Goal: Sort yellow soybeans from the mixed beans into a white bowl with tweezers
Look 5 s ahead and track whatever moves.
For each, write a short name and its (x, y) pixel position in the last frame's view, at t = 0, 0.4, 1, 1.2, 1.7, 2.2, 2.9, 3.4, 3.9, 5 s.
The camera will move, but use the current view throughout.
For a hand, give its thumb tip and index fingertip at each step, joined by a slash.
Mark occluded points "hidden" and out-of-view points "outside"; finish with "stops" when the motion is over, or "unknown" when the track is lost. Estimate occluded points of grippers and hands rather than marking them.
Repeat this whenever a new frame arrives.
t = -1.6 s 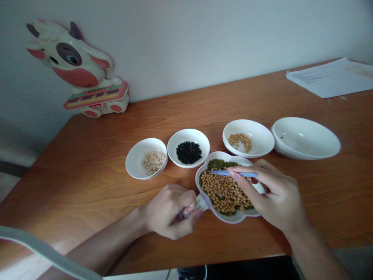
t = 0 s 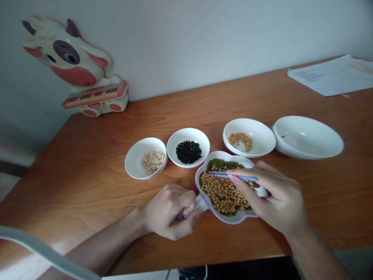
blue tweezers: (233, 176) (230, 175) (234, 173) (233, 175) (231, 175) (231, 175) (282, 161) (258, 157) (229, 139) (234, 159)
right hand: (233, 178)/(228, 173) (232, 177)/(225, 173) (236, 177)/(230, 171) (234, 178)/(229, 173) (232, 177)/(225, 172) (233, 177)/(225, 173) (269, 167)/(274, 154) (256, 160)/(250, 154) (222, 148)/(224, 143) (227, 162)/(222, 164)

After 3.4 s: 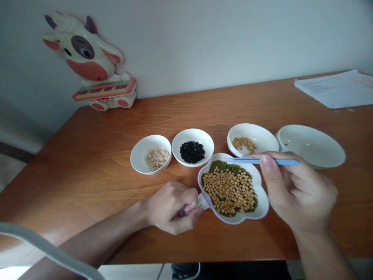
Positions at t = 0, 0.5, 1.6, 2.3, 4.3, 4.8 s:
blue tweezers: (262, 161) (235, 141) (238, 162) (237, 163) (237, 161) (275, 130)
right hand: (260, 164)/(255, 158) (227, 150)/(229, 145) (231, 164)/(226, 165) (230, 166)/(226, 169) (232, 164)/(223, 165) (253, 171)/(247, 155)

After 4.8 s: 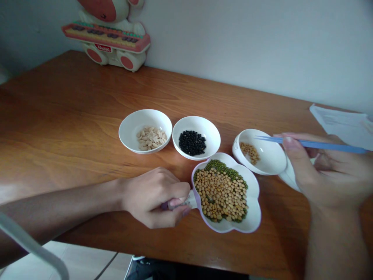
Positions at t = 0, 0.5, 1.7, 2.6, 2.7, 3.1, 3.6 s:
blue tweezers: (309, 144) (243, 170) (297, 148) (229, 174) (229, 174) (273, 163) hidden
right hand: (259, 181)/(260, 163) (232, 170)/(228, 169) (271, 150)/(270, 141) (220, 173)/(212, 172) (221, 173)/(211, 172) (251, 163)/(247, 158) unknown

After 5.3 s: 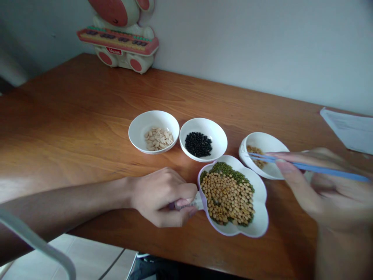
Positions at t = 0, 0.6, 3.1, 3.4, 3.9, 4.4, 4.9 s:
blue tweezers: (306, 166) (240, 182) (295, 169) (256, 175) (249, 174) (313, 165) (252, 174)
right hand: (274, 165)/(273, 158) (227, 179)/(220, 177) (262, 172)/(260, 170) (242, 176)/(238, 174) (238, 175)/(233, 174) (278, 166)/(274, 162) (241, 175)/(235, 173)

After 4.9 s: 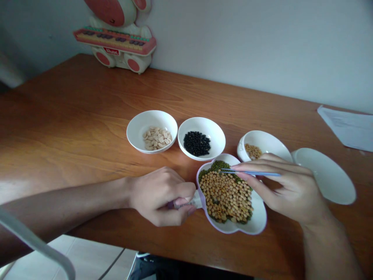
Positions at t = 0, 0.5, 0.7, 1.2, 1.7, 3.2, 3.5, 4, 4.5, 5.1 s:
blue tweezers: (250, 173) (246, 172) (247, 172) (246, 173) (247, 172) (245, 178) stops
right hand: (240, 173)/(234, 171) (237, 172)/(230, 172) (237, 173)/(230, 173) (237, 172)/(230, 173) (237, 173)/(232, 173) (233, 177)/(228, 176) (231, 178)/(222, 177) (232, 176)/(226, 176) (230, 177)/(221, 176) (233, 176)/(225, 175)

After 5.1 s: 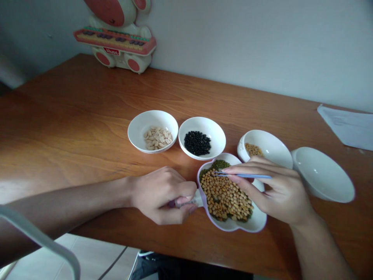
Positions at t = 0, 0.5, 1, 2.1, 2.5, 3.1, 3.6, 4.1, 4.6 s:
blue tweezers: (243, 175) hidden hidden (246, 171) (248, 171) (242, 172) (292, 159) (308, 197) (268, 191)

